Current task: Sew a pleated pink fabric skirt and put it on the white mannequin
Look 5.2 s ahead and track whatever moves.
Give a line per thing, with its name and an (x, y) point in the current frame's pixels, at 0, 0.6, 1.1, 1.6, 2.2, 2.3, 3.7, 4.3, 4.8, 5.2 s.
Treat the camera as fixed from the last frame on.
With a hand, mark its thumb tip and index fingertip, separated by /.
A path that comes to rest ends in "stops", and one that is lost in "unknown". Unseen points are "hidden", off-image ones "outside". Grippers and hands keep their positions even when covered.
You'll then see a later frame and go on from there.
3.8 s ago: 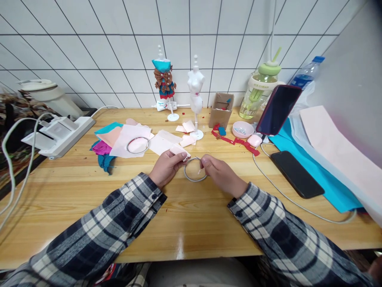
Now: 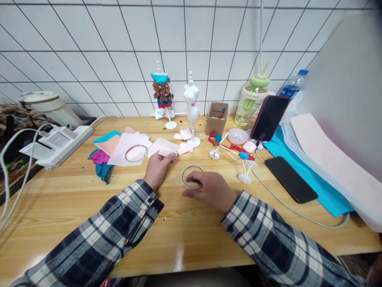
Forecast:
pale pink fabric strip with zigzag edge: (167, 152) (164, 148) (163, 148) (159, 145) (160, 146) (159, 146) (160, 148) (166, 150) (175, 156) (183, 164)
small black thread snips: (192, 182) (163, 207) (166, 205) (155, 198) (159, 202) (164, 207) (176, 190) (199, 169) stops
left hand: (179, 155)/(178, 156) (174, 148)/(173, 149) (173, 149)/(173, 149) (161, 147)/(160, 143) (161, 147)/(161, 145) (161, 147)/(160, 145) (163, 148)/(163, 147) (174, 153)/(173, 152) (183, 160)/(181, 164) (193, 170)/(193, 169)
right hand: (187, 185)/(192, 182) (166, 211)/(163, 205) (173, 204)/(173, 203) (151, 212)/(157, 202) (166, 203)/(161, 200) (167, 207)/(164, 202) (180, 189)/(179, 189) (195, 170)/(192, 168) (196, 167)/(194, 166) (191, 170)/(191, 170)

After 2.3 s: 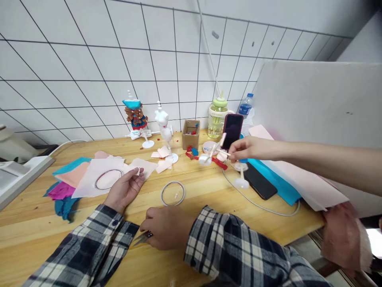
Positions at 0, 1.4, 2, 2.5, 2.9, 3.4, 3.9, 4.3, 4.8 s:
pale pink fabric strip with zigzag edge: (136, 171) (137, 172) (143, 174) (152, 179) (160, 186) (162, 186) stops
small black thread snips: (143, 237) (155, 215) (178, 187) (180, 184) (179, 185) (180, 184) stops
left hand: (138, 171)/(137, 169) (141, 172)/(140, 171) (151, 175)/(150, 175) (161, 182)/(159, 186) (170, 190)/(171, 189) (167, 186)/(167, 187) (169, 187)/(170, 185) stops
right hand: (147, 236)/(143, 232) (160, 212)/(158, 213) (174, 189)/(171, 187) (174, 186)/(172, 185) (169, 190)/(170, 190) (171, 188)/(170, 190) stops

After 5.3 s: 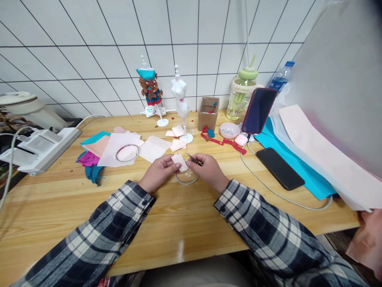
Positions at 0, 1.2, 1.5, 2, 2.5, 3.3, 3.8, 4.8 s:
pale pink fabric strip with zigzag edge: (180, 162) (181, 159) (183, 158) (184, 158) (182, 164) (185, 161) (188, 158) (189, 154)
small black thread snips: (195, 161) (200, 155) (203, 151) (204, 150) (200, 152) (210, 152) (217, 158) (217, 150)
left hand: (183, 165)/(183, 161) (179, 166)/(178, 158) (177, 166)/(176, 157) (175, 159)/(175, 157) (179, 162)/(176, 160) (177, 161)/(175, 159) (173, 160)/(171, 156) (167, 157)/(166, 155)
right hand: (187, 163)/(187, 166) (192, 159)/(195, 160) (197, 156)/(200, 157) (199, 156)/(201, 156) (193, 157)/(195, 157) (203, 150)/(206, 151) (211, 150)/(214, 149) (216, 138)/(207, 143)

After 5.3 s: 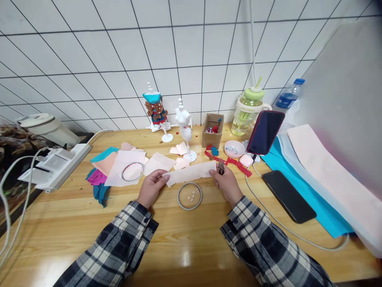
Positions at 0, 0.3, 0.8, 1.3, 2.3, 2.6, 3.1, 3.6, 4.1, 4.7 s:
pale pink fabric strip with zigzag edge: (191, 172) (191, 172) (192, 173) (192, 175) (234, 159) stops
small black thread snips: (220, 167) (220, 167) (221, 169) (222, 172) (264, 172) (247, 179) (207, 189) (201, 185) (206, 187) (208, 185)
small folded pale pink fabric piece: (180, 165) (180, 165) (180, 165) (180, 165) (181, 164) (173, 165) (192, 198) (184, 187) (189, 188) (183, 186)
left hand: (170, 176)/(168, 175) (171, 174)/(169, 174) (171, 173)/(169, 174) (171, 174)/(168, 173) (184, 168)/(181, 167) (174, 173)/(175, 171) (181, 200)/(186, 199) (187, 186)/(187, 183) (191, 195)/(190, 191) (187, 188)/(185, 186)
right hand: (209, 171)/(214, 170) (210, 168)/(214, 170) (211, 170)/(213, 171) (213, 172)/(216, 172) (256, 166)/(263, 158) (235, 173)/(235, 166) (195, 196)/(198, 196) (191, 189)/(190, 188) (195, 193)/(195, 191) (197, 189)/(196, 187)

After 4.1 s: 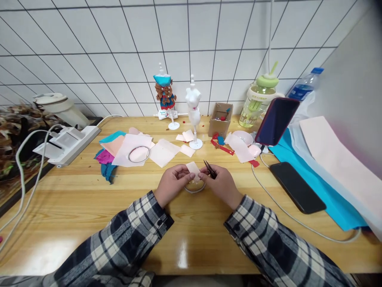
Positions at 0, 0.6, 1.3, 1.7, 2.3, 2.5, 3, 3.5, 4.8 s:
small black thread snips: (211, 171) (213, 168) (195, 174) (195, 175) (196, 175) (196, 175) (196, 176) (196, 178) (195, 179)
small folded pale pink fabric piece: (193, 170) (187, 168) (186, 163) (187, 164) (187, 165) (187, 165) (187, 164) (187, 164) (191, 168)
left hand: (196, 175)/(194, 173) (192, 169)/(190, 168) (189, 165)/(188, 166) (192, 167)/(190, 166) (192, 167)/(190, 166) (192, 167)/(190, 166) (191, 166)/(190, 166) (190, 167)/(189, 165) (194, 171)/(194, 170)
right hand: (200, 176)/(199, 174) (202, 170)/(200, 170) (195, 180)/(192, 184) (194, 180)/(192, 183) (194, 180)/(193, 185) (194, 180)/(194, 184) (193, 180)/(193, 185) (198, 177)/(197, 189) (196, 178)/(201, 191)

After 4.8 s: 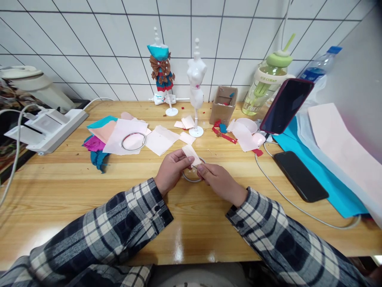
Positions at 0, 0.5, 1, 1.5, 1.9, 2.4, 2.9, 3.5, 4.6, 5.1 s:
small black thread snips: (196, 167) (196, 166) (197, 166) (211, 161) (211, 162) (196, 162) (197, 164) stops
small folded pale pink fabric piece: (192, 155) (192, 155) (190, 153) (194, 155) (188, 151) (186, 150) (189, 151) (188, 151) (190, 154) (191, 154)
left hand: (195, 159)/(195, 157) (195, 158)/(195, 157) (193, 155)/(193, 153) (198, 159)/(197, 157) (192, 153)/(191, 152) (191, 152)/(188, 152) (193, 154)/(191, 153) (193, 153)/(192, 153) (194, 157)/(194, 154) (195, 157)/(195, 155)
right hand: (197, 166)/(202, 180) (198, 165)/(203, 178) (198, 164)/(202, 177) (196, 166)/(200, 168) (199, 162)/(202, 168) (197, 169)/(195, 173) (194, 169)/(194, 174) (193, 170)/(195, 175) (198, 165)/(200, 176) (198, 164)/(202, 177)

